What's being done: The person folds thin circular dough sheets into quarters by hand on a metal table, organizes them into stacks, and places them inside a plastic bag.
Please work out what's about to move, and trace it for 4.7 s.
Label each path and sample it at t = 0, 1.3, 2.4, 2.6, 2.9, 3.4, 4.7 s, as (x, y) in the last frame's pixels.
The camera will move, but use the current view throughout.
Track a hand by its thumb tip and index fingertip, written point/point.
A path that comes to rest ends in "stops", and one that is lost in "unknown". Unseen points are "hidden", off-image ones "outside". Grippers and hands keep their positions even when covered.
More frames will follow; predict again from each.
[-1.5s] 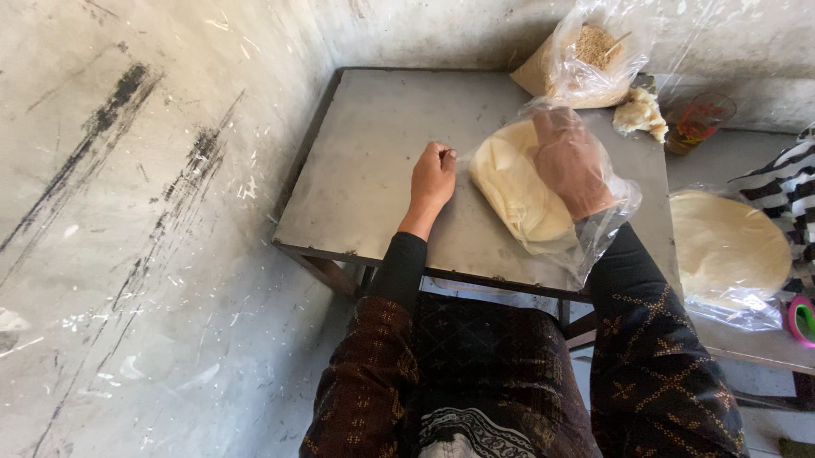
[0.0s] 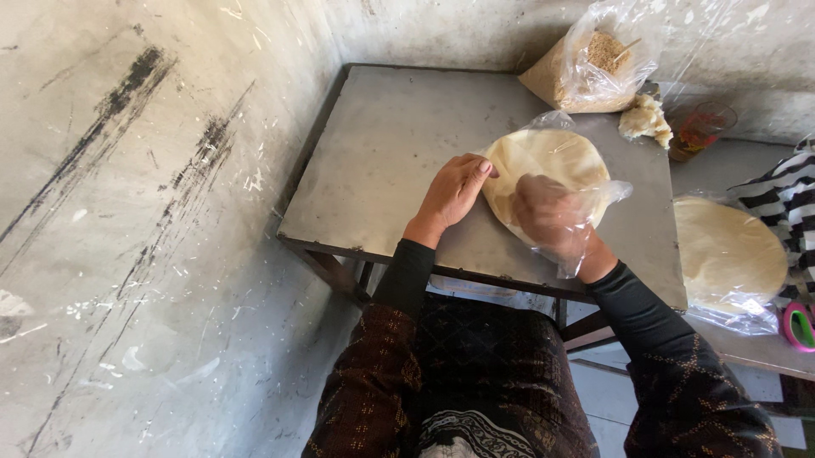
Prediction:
left hand: (484, 163)/(490, 178) (478, 159)/(480, 185) (455, 146)/(478, 159) (475, 158)/(492, 169) (481, 161)/(489, 181) (482, 163)/(488, 182) (474, 159)/(484, 168)
right hand: (514, 194)/(522, 194) (525, 198)/(531, 180) (497, 184)/(488, 172) (532, 180)/(522, 163) (586, 166)/(568, 160) (605, 158)/(581, 152) (520, 176)/(525, 165)

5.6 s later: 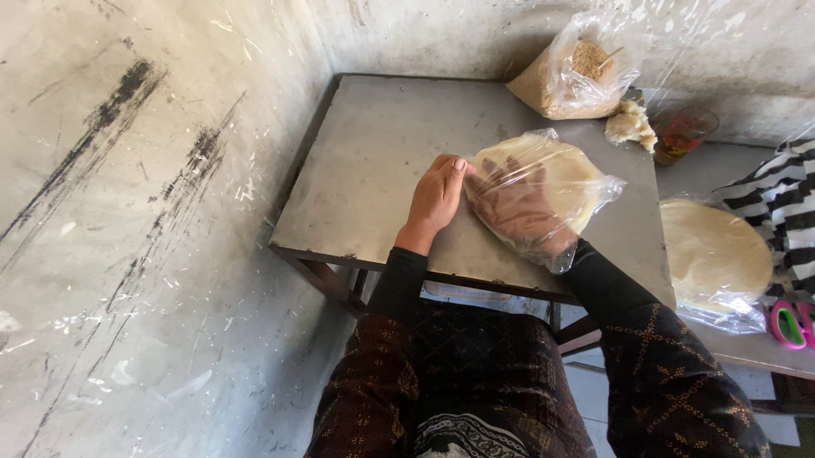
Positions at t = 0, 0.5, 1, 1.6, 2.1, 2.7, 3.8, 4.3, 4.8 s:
dough sheets packed in clear plastic bag: (535, 191) (538, 190) (540, 196) (530, 211) (527, 230) (524, 230) (512, 255) (519, 273) (492, 340)
left hand: (458, 159)/(471, 171) (472, 165)/(475, 174) (578, 265)/(552, 229) (463, 263)/(456, 257) (448, 308)/(439, 296) (467, 309)/(473, 310) (450, 351)/(460, 349) (465, 299)/(462, 300) (441, 397)/(462, 372)
right hand: (474, 209)/(467, 171) (530, 203)/(517, 179) (607, 211)/(631, 192) (589, 275)/(596, 266) (574, 322)/(594, 304) (568, 333)/(577, 326) (549, 327)/(556, 320) (538, 376)/(550, 374) (543, 367)/(540, 338)

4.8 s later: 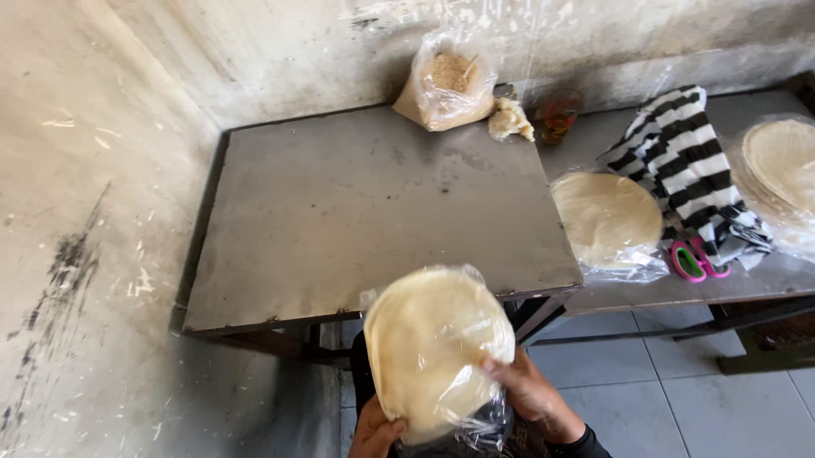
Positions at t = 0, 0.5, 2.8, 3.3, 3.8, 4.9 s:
dough sheets packed in clear plastic bag: (437, 350) (595, 372) (608, 212) stops
stack of round dough sheets: hidden hidden hidden hidden (454, 221) (431, 241)
clear plastic bag: hidden hidden hidden hidden (455, 232) (444, 275)
left hand: (397, 425)/(414, 391) (512, 457)/(524, 455) (497, 397)/(493, 391) (504, 402)/(504, 399) (480, 397)/(485, 392) (445, 369)/(449, 372)
right hand: (488, 361)/(485, 331) (649, 391)/(647, 359) unknown

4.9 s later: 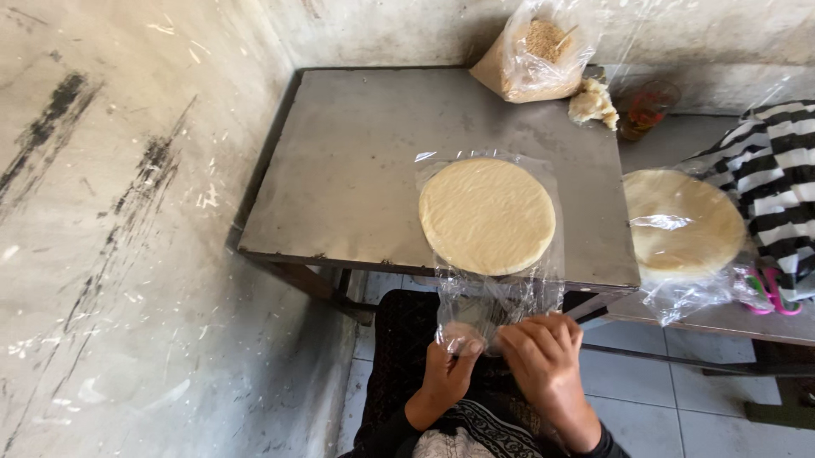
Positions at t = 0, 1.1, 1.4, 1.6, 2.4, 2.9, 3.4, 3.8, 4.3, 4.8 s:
stack of round dough sheets: (486, 216) (485, 222) (482, 235) (449, 268) (431, 326) (486, 269) (447, 311) (447, 350) (442, 338) (449, 318)
clear plastic bag: (493, 252) (489, 253) (486, 262) (455, 287) (423, 338) (511, 278) (472, 316) (460, 338) (444, 343) (443, 317)
left hand: (476, 343)/(478, 347) (481, 324)/(441, 297) (465, 339)/(461, 338) (475, 368)/(474, 368) (609, 445)/(600, 434) (506, 326)/(492, 303) (464, 316)/(466, 314) (430, 300)/(430, 303) (397, 279)/(398, 284) (463, 340)/(453, 319)
right hand: (502, 341)/(510, 329) (498, 315)/(486, 290) (467, 298)/(467, 270) (458, 327)/(450, 289) (515, 379)/(526, 337) (559, 299)/(553, 293) (502, 316)/(500, 297) (458, 352)/(460, 340) (474, 364)/(469, 346) (485, 338)/(499, 321)

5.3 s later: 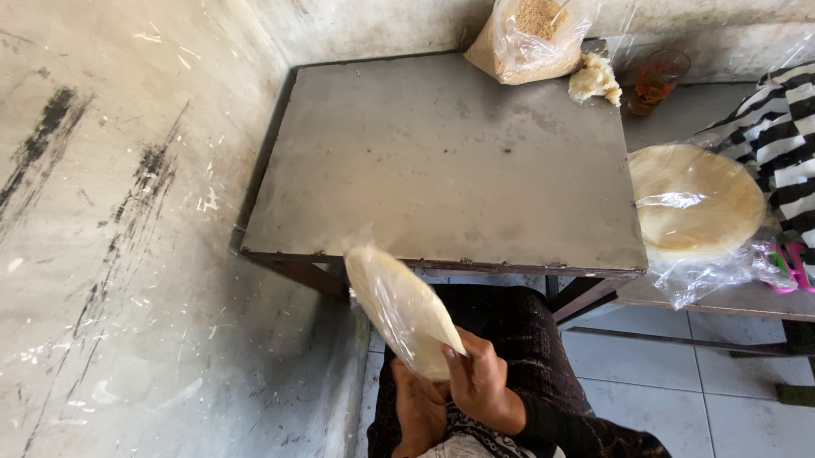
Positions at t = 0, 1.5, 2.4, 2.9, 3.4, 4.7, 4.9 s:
stack of round dough sheets: (407, 314) (362, 331) (598, 164) (501, 221) (489, 247) (431, 159) (429, 158)
clear plastic bag: (397, 314) (339, 327) (334, 153) (333, 145) stops
left hand: (405, 364)/(421, 351) (306, 370)/(314, 367) (255, 168)/(234, 165) (442, 287)/(447, 280) (430, 285)/(446, 275) (431, 177)/(416, 158) (434, 178)/(419, 162)
right hand: (449, 348)/(453, 334) (400, 341)/(401, 328) (656, 171)/(677, 157) (491, 286)/(480, 262) (470, 320)/(470, 296) (452, 178)/(442, 172) (452, 177)/(442, 169)

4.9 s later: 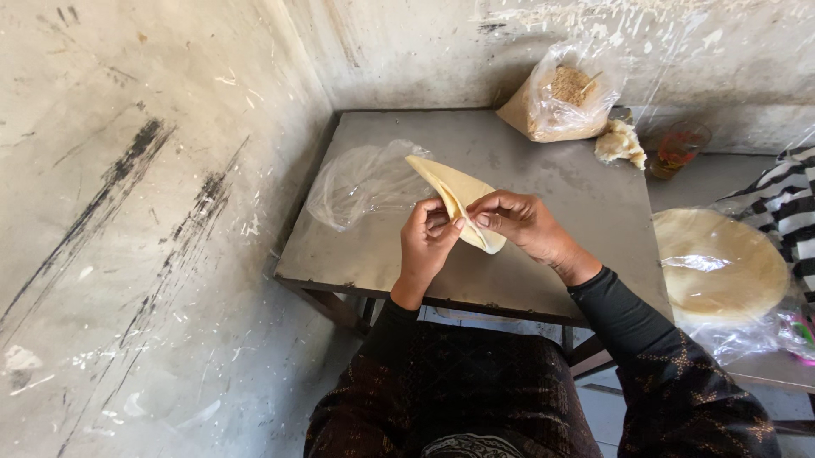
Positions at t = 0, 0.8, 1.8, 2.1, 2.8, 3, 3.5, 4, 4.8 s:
clear plastic bag: (364, 182) (364, 182) (360, 156) (548, 108) (691, 200) (698, 198) stops
right hand: (479, 221)/(470, 213) (477, 221)/(469, 216) (361, 200)/(353, 186) (626, 110)/(626, 99) (695, 237)/(658, 218) (524, 314)/(496, 304) (505, 346)/(503, 346) (468, 218)/(464, 216) (472, 220)/(465, 221)

